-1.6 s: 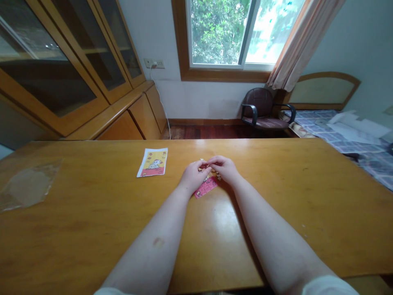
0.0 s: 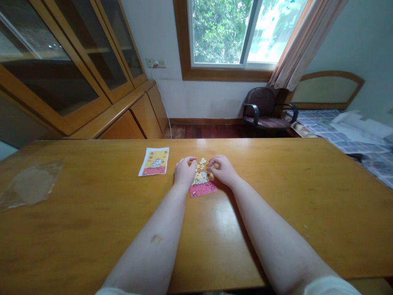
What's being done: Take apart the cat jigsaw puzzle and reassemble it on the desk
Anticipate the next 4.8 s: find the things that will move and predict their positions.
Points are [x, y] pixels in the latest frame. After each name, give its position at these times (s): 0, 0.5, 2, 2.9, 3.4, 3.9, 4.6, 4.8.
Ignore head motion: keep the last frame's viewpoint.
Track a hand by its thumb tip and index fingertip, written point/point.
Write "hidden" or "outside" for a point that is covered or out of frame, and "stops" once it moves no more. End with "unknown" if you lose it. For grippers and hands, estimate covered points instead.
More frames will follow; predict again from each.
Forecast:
cat jigsaw puzzle pieces: [202, 179] [202, 178] [211, 172] [207, 170] stops
left hand: [194, 162]/[196, 160] [195, 161]/[199, 160] [216, 183]/[212, 160] [202, 165]/[208, 162] [202, 165]/[206, 161] [202, 164]/[205, 160] [205, 162]/[206, 164] [205, 162]/[206, 164]
right hand: [209, 168]/[209, 168] [207, 178]/[207, 171] [217, 161]/[217, 161] [211, 161]/[209, 159] [211, 164]/[210, 160] [210, 162]/[210, 159] stops

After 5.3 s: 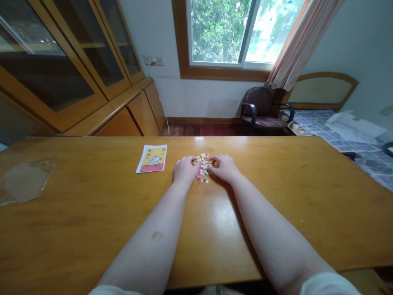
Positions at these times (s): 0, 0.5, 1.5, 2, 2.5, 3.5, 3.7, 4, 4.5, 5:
left hand: [200, 161]/[197, 161] [205, 171]/[210, 164] [207, 162]/[205, 159] [208, 162]/[205, 159] [207, 161]/[204, 159] [192, 161]/[194, 161] [193, 161]/[195, 161] stops
right hand: [208, 167]/[209, 161] [208, 161]/[210, 166] [208, 159]/[208, 163] [209, 160]/[210, 163] [215, 156]/[216, 160] [200, 180]/[200, 171] [203, 174]/[202, 172] [201, 174]/[202, 166] [199, 178]/[202, 170] [200, 180]/[202, 175]

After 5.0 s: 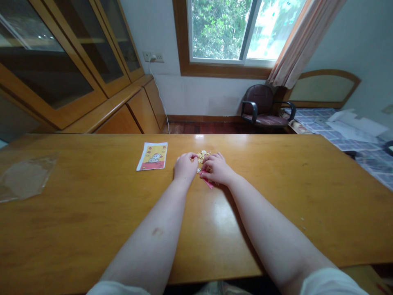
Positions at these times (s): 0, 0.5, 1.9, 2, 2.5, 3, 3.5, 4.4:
cat jigsaw puzzle pieces: [203, 162] [203, 165] [209, 166] [209, 166] [210, 167] [208, 167] [208, 167] [207, 171]
left hand: [195, 158]/[198, 158] [198, 164]/[199, 161] [205, 160]/[206, 157] [203, 159]/[205, 156] [209, 165]/[211, 157] [203, 157]/[205, 157] [203, 157]/[203, 158] [201, 156]/[202, 152]
right hand: [200, 177]/[203, 172] [201, 178]/[204, 172] [209, 155]/[212, 154] [207, 157]/[211, 155] [210, 158]/[212, 157] [208, 157]/[208, 155] [208, 157]/[208, 155] [203, 164]/[202, 155]

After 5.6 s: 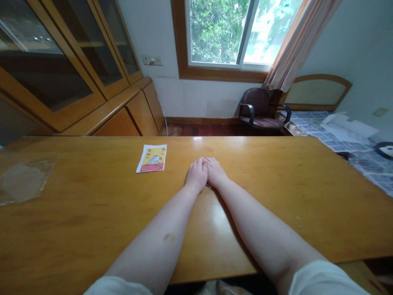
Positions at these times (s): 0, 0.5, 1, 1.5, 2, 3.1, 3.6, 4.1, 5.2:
cat jigsaw puzzle pieces: [207, 175] [206, 183] [204, 178] [206, 182] [204, 168] stops
left hand: [205, 162]/[207, 161] [197, 156]/[203, 153] [191, 153]/[193, 149] [203, 204]/[197, 172] [211, 170]/[207, 154] [190, 173]/[192, 168] [200, 179]/[204, 178] [192, 173]/[194, 174] [192, 179]/[197, 178]
right hand: [201, 168]/[198, 166] [199, 161]/[197, 162] [207, 155]/[203, 155] [205, 214]/[212, 176] [200, 178]/[200, 155] [220, 167]/[220, 165] [206, 181]/[206, 180] [213, 175]/[212, 176] [208, 185]/[206, 186]

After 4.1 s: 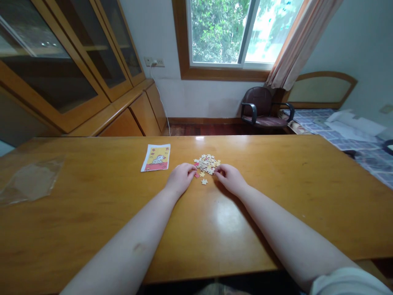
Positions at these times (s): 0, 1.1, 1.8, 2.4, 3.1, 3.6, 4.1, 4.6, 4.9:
pink puzzle piece: [196, 175] [200, 180] [200, 183] stops
pink puzzle piece: hidden [211, 184] [210, 195] stops
yellow puzzle piece: [202, 175] [202, 175] [207, 186] stops
left hand: [195, 171]/[197, 172] [195, 177]/[200, 176] [199, 185]/[207, 184] [199, 183]/[205, 183] [198, 181]/[204, 180] [197, 179]/[202, 178] [198, 179]/[203, 178] [196, 181]/[200, 184] [198, 183]/[203, 184]
right hand: [216, 174]/[215, 175] [211, 183]/[209, 184] [219, 171]/[217, 174] [214, 177]/[213, 173] [220, 178]/[216, 180] [223, 173]/[223, 176] [220, 174]/[221, 179] [215, 186]/[214, 190] [217, 176]/[215, 172]

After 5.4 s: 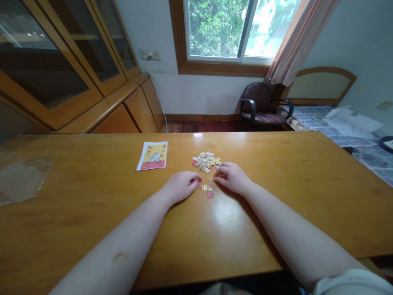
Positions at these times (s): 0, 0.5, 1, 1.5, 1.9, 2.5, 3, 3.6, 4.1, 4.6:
right hand: [214, 179]/[217, 179] [212, 182]/[210, 173] [215, 177]/[216, 176] [220, 175]/[220, 178] [223, 170]/[222, 173] [219, 172]/[216, 166] [219, 172]/[217, 167] [217, 177]/[213, 174] [218, 171]/[215, 165] [225, 162]/[225, 165]

